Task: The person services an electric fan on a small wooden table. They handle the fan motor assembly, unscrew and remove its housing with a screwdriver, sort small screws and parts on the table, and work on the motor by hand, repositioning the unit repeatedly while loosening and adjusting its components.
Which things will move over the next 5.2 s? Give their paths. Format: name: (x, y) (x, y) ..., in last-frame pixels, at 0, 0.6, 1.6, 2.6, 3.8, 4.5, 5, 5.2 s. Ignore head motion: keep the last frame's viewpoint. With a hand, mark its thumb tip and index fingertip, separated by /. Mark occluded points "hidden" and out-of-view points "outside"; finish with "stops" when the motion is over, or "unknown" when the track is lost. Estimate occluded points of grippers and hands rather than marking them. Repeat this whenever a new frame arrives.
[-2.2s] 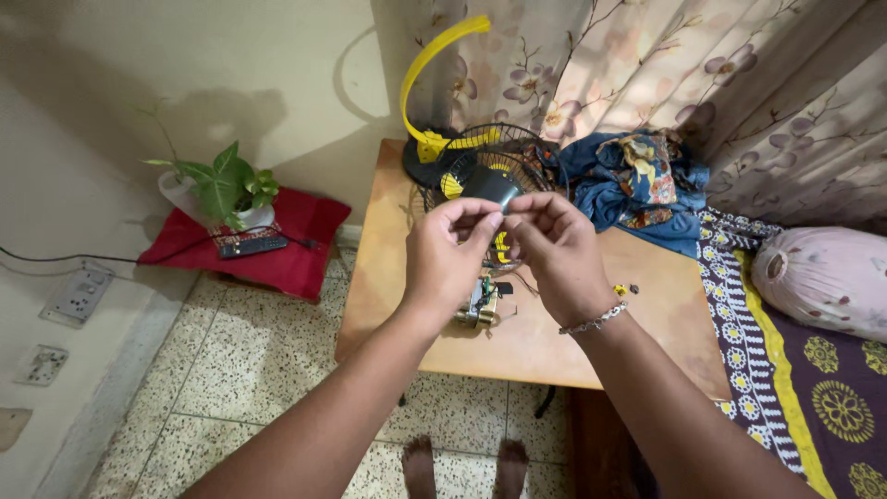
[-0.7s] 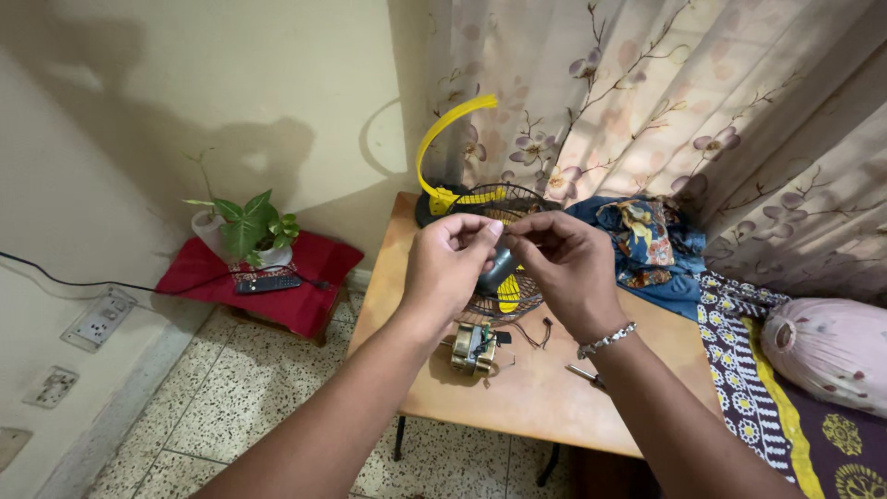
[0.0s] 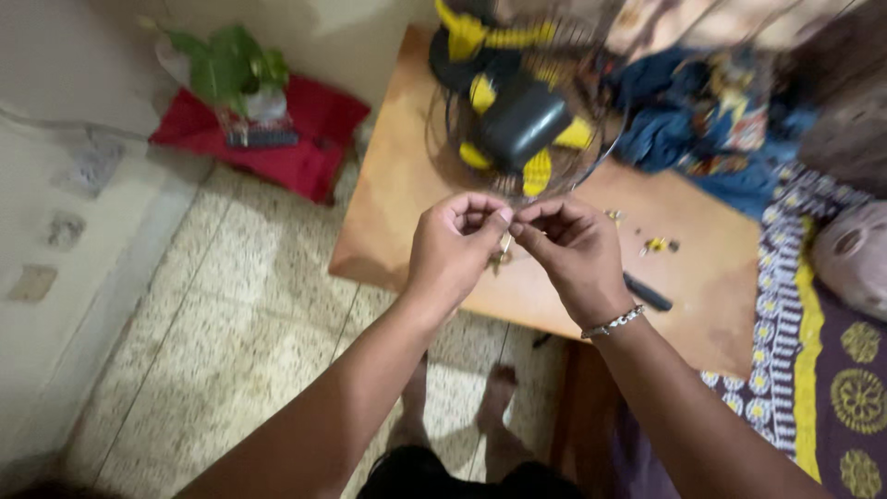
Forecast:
brass fan motor with wires: (499, 255) (499, 255) (488, 226) stops
long metal screw: (509, 233) (506, 254) (498, 264) (522, 248) (507, 258) (508, 260) (503, 259) (500, 259)
left hand: (506, 213)/(508, 213) (503, 246)/(502, 251) (467, 252)/(465, 259) (470, 238)/(468, 233) (481, 259)/(479, 248) (478, 244)/(475, 244) (480, 253)/(480, 249) (484, 257)/(481, 250)
right hand: (518, 227)/(520, 219) (511, 262)/(511, 255) (502, 269)/(505, 269) (528, 244)/(528, 240) (515, 259)/(513, 253) (521, 242)/(522, 248) (513, 253)/(511, 255) (514, 251)/(512, 256)

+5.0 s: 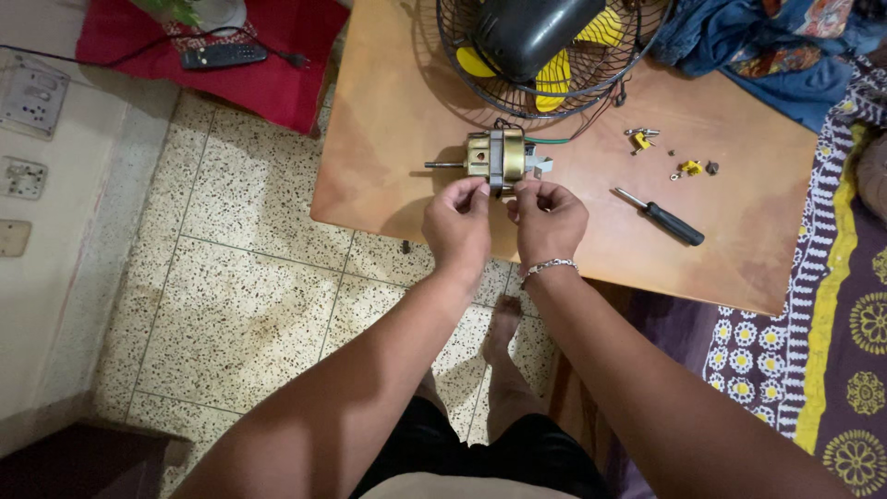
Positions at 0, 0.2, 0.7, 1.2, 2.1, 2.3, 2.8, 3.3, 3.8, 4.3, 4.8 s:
brass fan motor with wires: (496, 158) (496, 159) (497, 159) (496, 159) (494, 157) (494, 158) (492, 158) (487, 159) (485, 148) (479, 170) (515, 83)
left hand: (484, 186)/(483, 182) (488, 191)/(485, 183) (488, 192)/(487, 183) (476, 184)/(475, 180) (497, 206)/(478, 187) (493, 199)/(475, 185) (489, 196)/(474, 183) (498, 204)/(463, 183) (477, 180)/(455, 156) (487, 165)/(449, 154) (512, 67)/(469, 57)
right hand: (522, 184)/(520, 187) (524, 182)/(521, 188) (514, 182)/(510, 187) (507, 190)/(504, 185) (508, 205)/(506, 183) (512, 208)/(502, 189) (509, 215)/(498, 191) (509, 201)/(494, 191) (495, 188)/(475, 164) (609, 163)/(598, 166) (651, 222)/(667, 203)

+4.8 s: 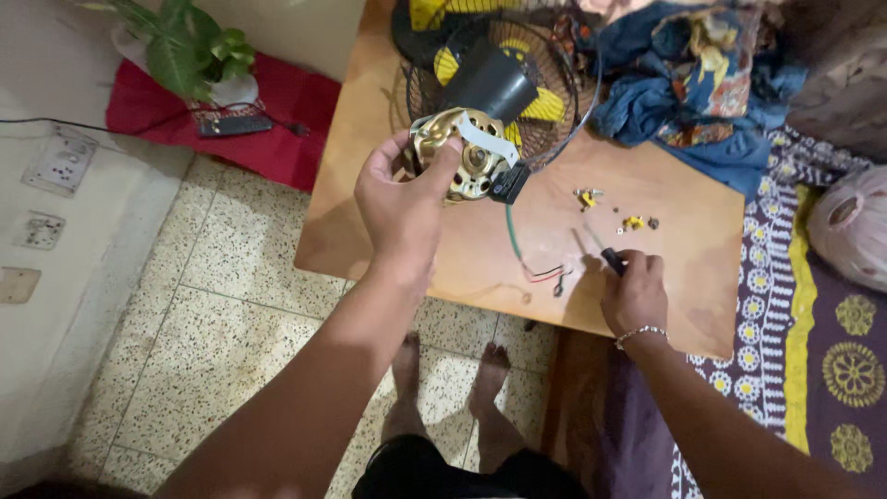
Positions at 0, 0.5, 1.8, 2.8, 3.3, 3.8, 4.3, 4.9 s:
brass fan motor with wires: (459, 154) (423, 52) (423, 114) (449, 26) (466, 47) (472, 29) outside outside
black-handled screwdriver: (610, 256) (546, 76) (479, 145) (560, 77) (557, 111) (553, 88) (579, 66) (585, 74)
left hand: (453, 142)/(423, 134) (453, 58)/(389, 12) (442, 127)/(400, 75) (476, 42)/outside (489, 70)/(444, 0) (494, 55)/outside (504, 35)/outside (510, 32)/outside
right hand: (609, 271)/(622, 255) (548, 110)/(560, 64) (496, 145)/(504, 151) (535, 99)/(575, 38) (538, 129)/(567, 75) (544, 105)/(563, 77) (564, 81)/(574, 46) (613, 45)/(569, 90)

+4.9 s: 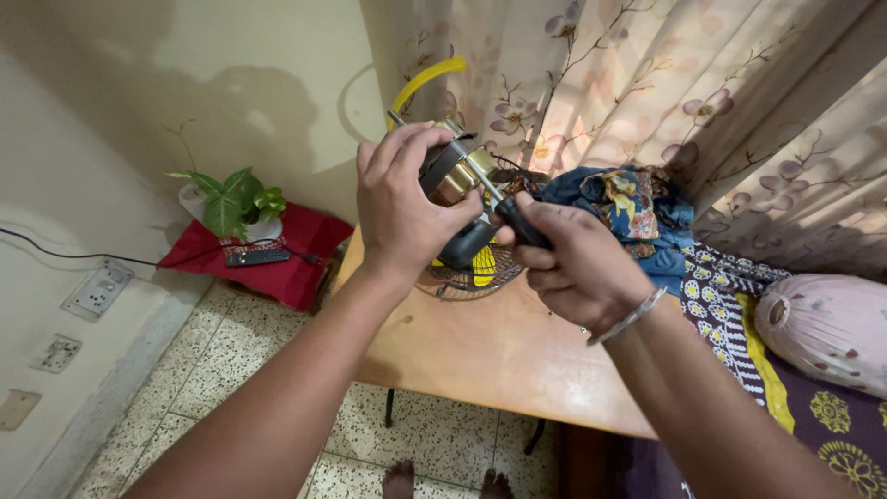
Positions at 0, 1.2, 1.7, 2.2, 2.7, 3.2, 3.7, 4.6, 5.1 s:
brass fan motor with wires: (455, 168) (445, 166) (449, 161) (454, 164) (467, 175) (467, 175) (468, 185) (436, 137) (425, 140)
black-handled screwdriver: (509, 211) (499, 208) (501, 204) (510, 208) (514, 207) (514, 212) (564, 190) (567, 151) (506, 166)
left hand: (470, 191)/(446, 137) (463, 189)/(438, 141) (466, 188)/(441, 136) (469, 189)/(448, 137) (480, 195)/(460, 145) (482, 191)/(457, 146) (458, 164)/(446, 158) (458, 154)/(421, 106) (453, 168)/(422, 102)
right hand: (529, 196)/(509, 220) (496, 238)/(513, 217) (487, 222)/(519, 187) (532, 191)/(509, 205) (517, 210)/(520, 207) (532, 205)/(525, 228) (532, 180)/(540, 197) (547, 169)/(552, 148) (499, 175)/(509, 153)

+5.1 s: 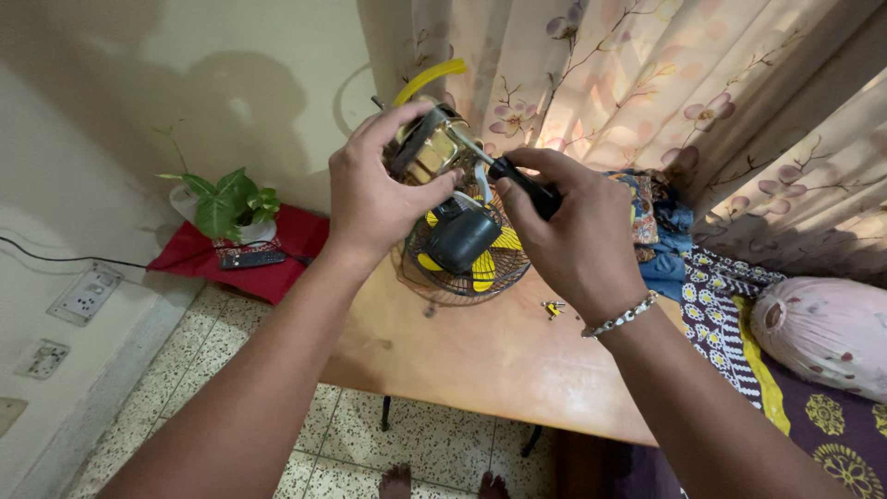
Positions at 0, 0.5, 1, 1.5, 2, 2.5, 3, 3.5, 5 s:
brass fan motor with wires: (427, 147) (426, 147) (434, 171) (442, 199) (416, 160) (374, 185) (368, 183) (394, 160) (455, 324)
black-handled screwdriver: (510, 175) (502, 172) (494, 196) (489, 222) (469, 193) (344, 219) (343, 212) (439, 168) (631, 345)
left hand: (455, 176)/(423, 108) (453, 172)/(423, 106) (453, 196)/(432, 133) (453, 224)/(440, 161) (439, 188)/(420, 119) (389, 213)/(385, 143) (382, 215)/(379, 148) (419, 174)/(358, 86) (472, 324)/(440, 297)
right hand: (503, 184)/(514, 161) (502, 182)/(514, 155) (488, 199)/(501, 182) (495, 223)/(495, 240) (481, 192)/(480, 185) (418, 221)/(427, 203) (415, 225)/(423, 214) (474, 203)/(489, 189) (618, 364)/(644, 352)

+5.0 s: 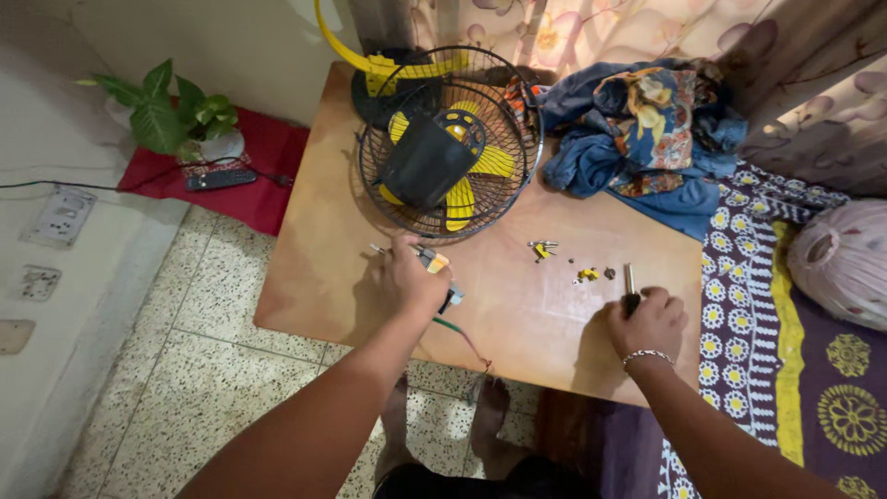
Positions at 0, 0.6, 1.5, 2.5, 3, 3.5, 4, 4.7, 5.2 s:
brass fan motor with wires: (428, 263) (422, 265) hidden (413, 285) (413, 285) (413, 285) (413, 285) (413, 285) hidden
black-handled screwdriver: (631, 298) (584, 319) stops
long metal screw: hidden hidden (519, 206) (349, 210) (324, 229) (332, 262) (402, 260) (428, 237) (368, 236)
left hand: (447, 266)/(409, 234) (437, 271)/(401, 236) (455, 226)/(442, 198) (325, 219)/(320, 206) (325, 218)/(343, 242) (325, 249)/(333, 253) (389, 256)/(396, 256) (420, 224)/(425, 247) (364, 229)/(369, 242)
right hand: (617, 304)/(650, 293) (561, 252)/(560, 243) (525, 212)/(528, 210) (370, 205)/(366, 217) (325, 247)/(325, 238) (336, 264)/(337, 261) (400, 269)/(405, 252) (436, 249)/(436, 238) (371, 236)/(372, 249)

